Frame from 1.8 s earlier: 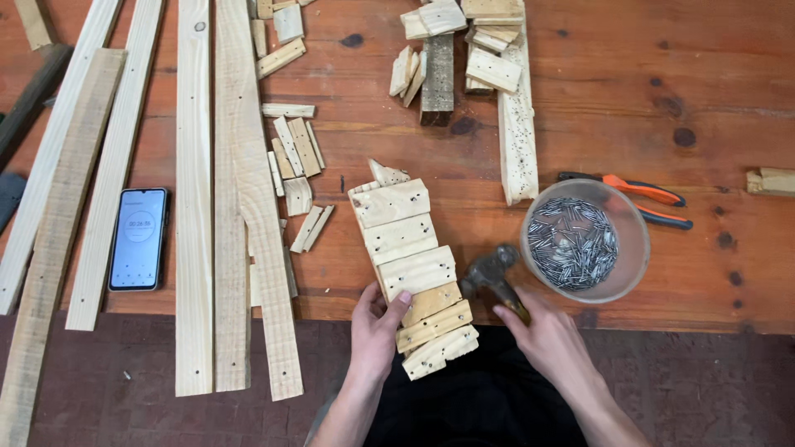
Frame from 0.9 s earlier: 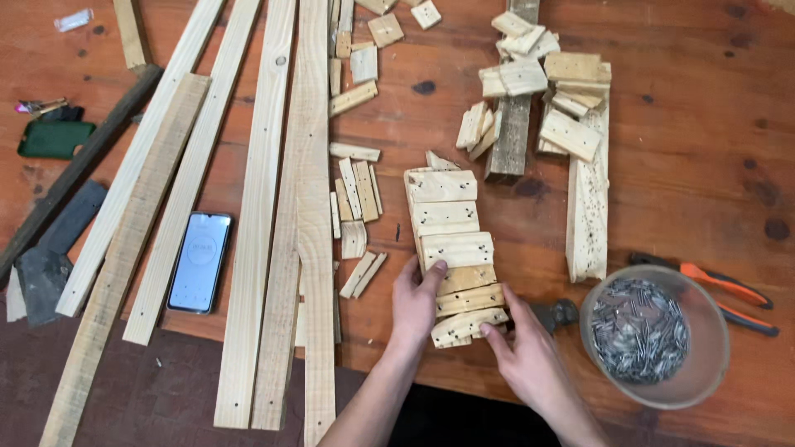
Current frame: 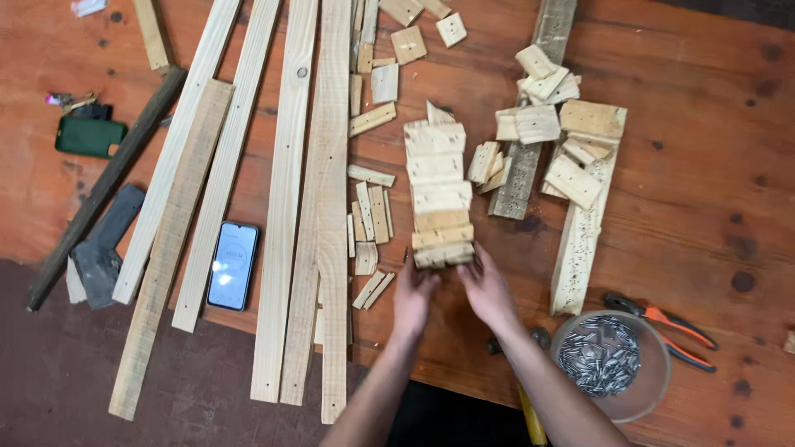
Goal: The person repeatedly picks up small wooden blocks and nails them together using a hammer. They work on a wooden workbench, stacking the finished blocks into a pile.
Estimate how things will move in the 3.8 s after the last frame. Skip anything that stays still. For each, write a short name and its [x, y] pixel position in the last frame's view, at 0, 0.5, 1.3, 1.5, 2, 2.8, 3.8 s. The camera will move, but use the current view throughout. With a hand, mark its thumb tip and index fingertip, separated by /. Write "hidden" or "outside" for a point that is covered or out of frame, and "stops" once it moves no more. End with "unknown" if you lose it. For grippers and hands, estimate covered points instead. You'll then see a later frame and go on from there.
stack of nailed wooden blocks: [439, 190] [433, 137] stops
dark wooden beam with nail holes: [534, 99] [534, 99] [503, 165] [492, 208] [491, 239] [502, 248] [502, 248]
small pale rectangular wooden block: [535, 62] [535, 62] [515, 151] [499, 205] [494, 241] stops
small squarish wooden block: [537, 123] [537, 123] [513, 203] [497, 258] [491, 290] [489, 297] [441, 330]
small grayish wooden block: hidden hidden [490, 140] [474, 162] [474, 162] [474, 162] [465, 222]
small wooden offcut: [483, 163] [483, 163] [478, 249] [466, 302] [456, 334] [441, 340] [441, 340]
left hand: [446, 273]/[416, 250] [482, 222]/[474, 198] [492, 267]/[480, 233] [479, 315]/[467, 284] [463, 345]/[460, 318] [465, 273]/[473, 263] [447, 276]/[451, 272]
right hand: [458, 264]/[476, 241] [517, 209]/[540, 197] [497, 278]/[513, 252] [480, 332]/[497, 311] [475, 367]/[491, 328] [504, 302]/[503, 281] [468, 215]/[474, 196]

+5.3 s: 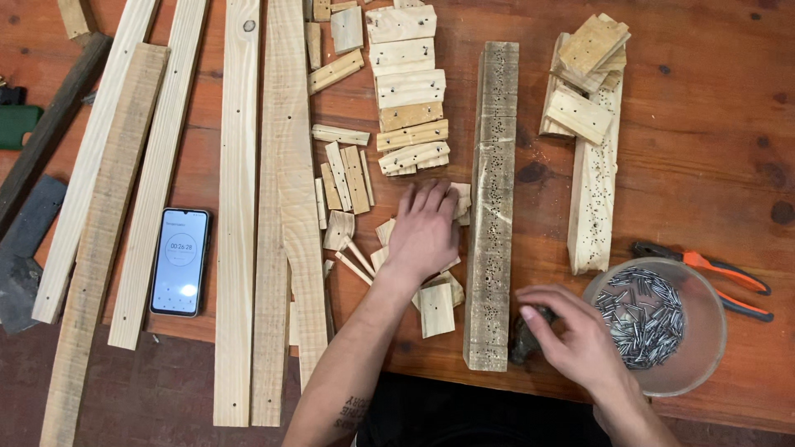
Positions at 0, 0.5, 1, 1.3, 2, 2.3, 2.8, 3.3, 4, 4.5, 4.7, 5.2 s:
yellow-handled hammer: [540, 338] [540, 338] [570, 352] [574, 333] [587, 323] stops
small pale rectangular wooden block: hidden hidden [503, 345] [506, 342] [532, 309] [527, 316] [528, 323] [535, 326] stops
left hand: [454, 224]/[456, 192] [473, 236]/[454, 199] [509, 377]/[503, 330] [501, 371]/[498, 319] [529, 348]/[533, 287] [515, 348]/[523, 299] [524, 343]/[523, 312] [541, 343]/[533, 313] stops
right hand: [524, 317]/[518, 300] [573, 332]/[570, 322] [549, 351]/[563, 349] [548, 335]/[566, 336] [561, 311]/[571, 302] [528, 339]/[533, 311] [578, 339]/[580, 319] [587, 347]/[593, 318] [629, 320]/[623, 310] [621, 307]/[625, 313] [613, 313]/[616, 306] [610, 314]/[616, 314]

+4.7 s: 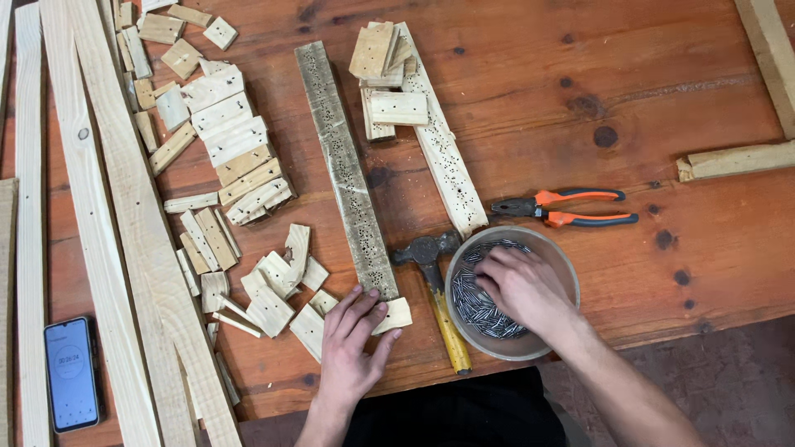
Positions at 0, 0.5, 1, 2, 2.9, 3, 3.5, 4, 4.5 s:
yellow-handled hammer: [441, 299] [441, 299] [441, 299] [441, 299] [441, 299] [441, 299] [441, 299] [441, 299] [426, 304]
left hand: [398, 330]/[386, 306] [399, 332]/[385, 309] [399, 331]/[385, 308] [390, 334]/[378, 312] [391, 333]/[382, 321] [389, 332]/[384, 323] [383, 323]/[381, 316] [384, 324]/[381, 323] [384, 324]/[380, 326]
right hand: [476, 281]/[480, 273] [476, 282]/[483, 280] [474, 286]/[483, 285] [400, 318]/[400, 318] [393, 327]/[381, 326] [398, 329]/[378, 328] [429, 373]/[423, 356] [434, 372]/[450, 327] [422, 350]/[447, 298]

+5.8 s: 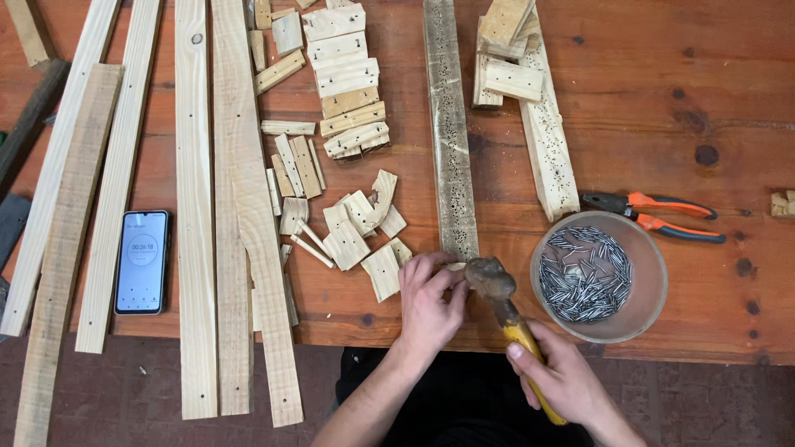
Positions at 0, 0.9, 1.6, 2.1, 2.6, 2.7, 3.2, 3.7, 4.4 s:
yellow-handled hammer: [517, 333] [528, 326] [542, 303] [533, 278] [516, 281] [515, 280] [512, 281] [503, 286] [506, 288]
small pale rectangular wooden block: [457, 271] [465, 277] [469, 277] [464, 283] stops
small squarish wooden block: [383, 272] [383, 272] [383, 272] [383, 272] [383, 272] [388, 271] [437, 246] [459, 252] [463, 253]
left hand: [465, 282]/[466, 277] [466, 294]/[449, 258] [476, 299]/[474, 265] [467, 297]/[466, 272] [422, 294]/[408, 255] [396, 300]/[384, 247] [457, 268]/[416, 227] [473, 263]/[435, 238] [467, 276]/[440, 229]
right hand: [511, 348]/[508, 348] [532, 338]/[522, 347] [535, 316]/[530, 311] [521, 300]/[546, 263] [503, 303]/[524, 267] [502, 303]/[523, 266] [495, 312]/[521, 271] [493, 319]/[513, 280] [534, 313]/[544, 294]

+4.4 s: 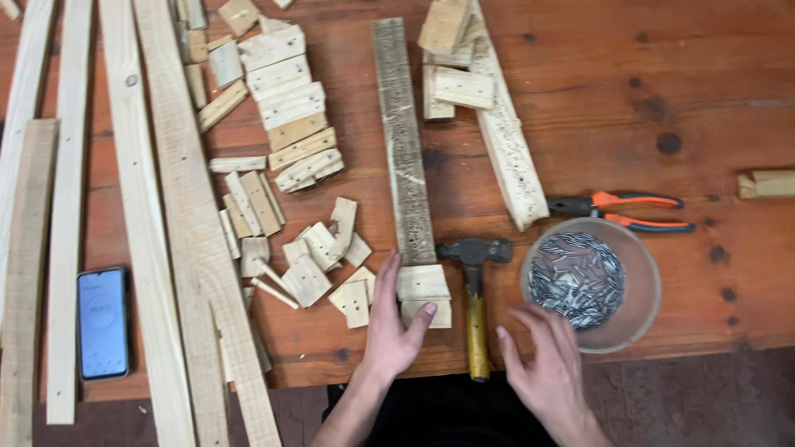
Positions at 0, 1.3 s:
right hand: [502, 333]/[511, 311] [532, 277]/[536, 277]

